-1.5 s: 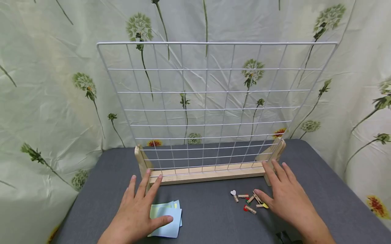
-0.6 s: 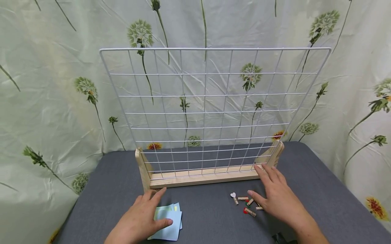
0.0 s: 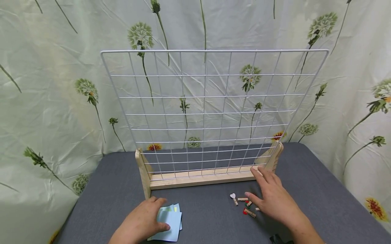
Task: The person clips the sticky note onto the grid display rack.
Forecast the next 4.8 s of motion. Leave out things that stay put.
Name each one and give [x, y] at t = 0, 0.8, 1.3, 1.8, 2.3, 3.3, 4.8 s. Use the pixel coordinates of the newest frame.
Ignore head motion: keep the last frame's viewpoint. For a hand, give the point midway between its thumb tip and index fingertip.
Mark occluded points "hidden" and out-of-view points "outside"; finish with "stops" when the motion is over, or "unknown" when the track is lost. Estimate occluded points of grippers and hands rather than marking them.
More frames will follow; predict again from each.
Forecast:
blue sticky note: [167, 226] [168, 229] [167, 229] [167, 229] [168, 229] [174, 219] [167, 191]
wooden clip with white heart: [234, 199] [234, 199] [234, 199] [234, 199] [234, 199] [234, 199] [233, 209]
left hand: [165, 218] [167, 223] [166, 223] [165, 224] [163, 227] [171, 223] [159, 182]
right hand: [248, 183] [245, 193] [247, 196] [248, 196] [238, 195] [233, 203] [231, 211]

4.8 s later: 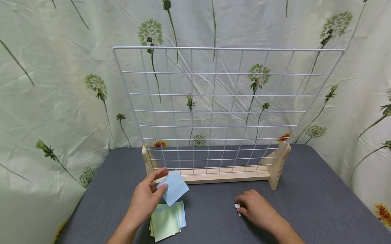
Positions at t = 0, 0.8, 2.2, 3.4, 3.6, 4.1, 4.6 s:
blue sticky note: [173, 188] [167, 180] [169, 172] stops
wooden clip with white heart: [238, 209] [237, 208] [223, 179] [192, 166] [188, 164] [177, 160] [175, 159]
left hand: [166, 178] [162, 178] [157, 171] [158, 169] stops
right hand: [235, 210] [234, 210] [224, 179] [194, 168] [188, 166] [177, 161] [175, 160]

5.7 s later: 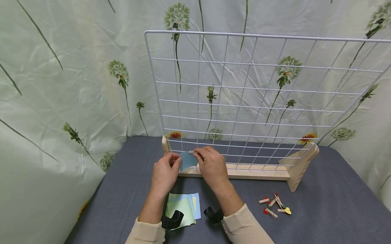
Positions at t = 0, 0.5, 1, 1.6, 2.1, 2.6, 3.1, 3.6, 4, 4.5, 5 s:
left hand: [178, 159] [178, 160] [178, 160] [176, 159] [180, 162] [190, 175] [191, 179] [190, 183] [184, 192] [184, 197] [176, 206]
right hand: [192, 152] [192, 152] [195, 151] [201, 153] [206, 156] [216, 158] [231, 163] [253, 179] [270, 191] [275, 192] [279, 194]

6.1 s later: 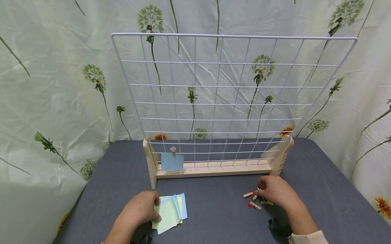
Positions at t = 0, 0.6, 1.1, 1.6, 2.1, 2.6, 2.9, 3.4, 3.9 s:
left hand: [157, 215] [156, 215] [156, 216] [158, 216] [158, 215] [157, 211] [158, 211] [158, 210] [160, 208]
right hand: [256, 191] [255, 190] [257, 190] [256, 189] [257, 190] [257, 191] [258, 194] [261, 198] [260, 201]

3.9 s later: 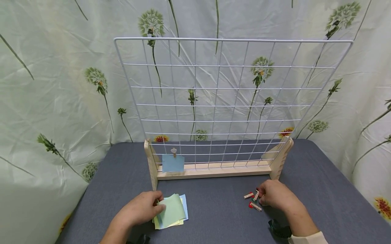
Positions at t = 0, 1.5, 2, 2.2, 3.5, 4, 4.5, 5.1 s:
green sticky note: [170, 211] [175, 202] [176, 200] [178, 198] [183, 191] [184, 187] [191, 185] [194, 180]
wooden clip with teal heart: [260, 193] [257, 186] [255, 181] [254, 181] [242, 176] [233, 175] [223, 169] [218, 165]
left hand: [161, 209] [166, 203] [168, 201] [170, 198] [173, 189] [173, 184] [181, 182] [184, 179]
right hand: [260, 202] [253, 190] [250, 183] [250, 184] [240, 177] [232, 178] [223, 170] [217, 167]

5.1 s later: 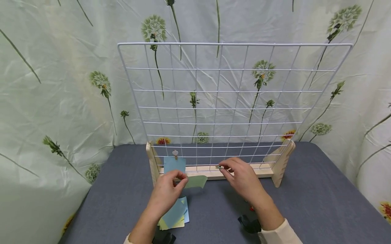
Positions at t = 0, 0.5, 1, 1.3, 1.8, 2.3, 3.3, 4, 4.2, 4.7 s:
green sticky note: [195, 182] [197, 177] [203, 172] [204, 169] [203, 166] [204, 165] [204, 164] [205, 166] [206, 166] [207, 163]
wooden clip with teal heart: [219, 167] [215, 163] [212, 160] [211, 159] [208, 157] stops
left hand: [186, 181] [189, 177] [195, 170] [196, 167] [195, 164] stops
right hand: [218, 169] [215, 164] [211, 162] [211, 161] [208, 158] [208, 158] [204, 157] [208, 156] [209, 155] [215, 156]

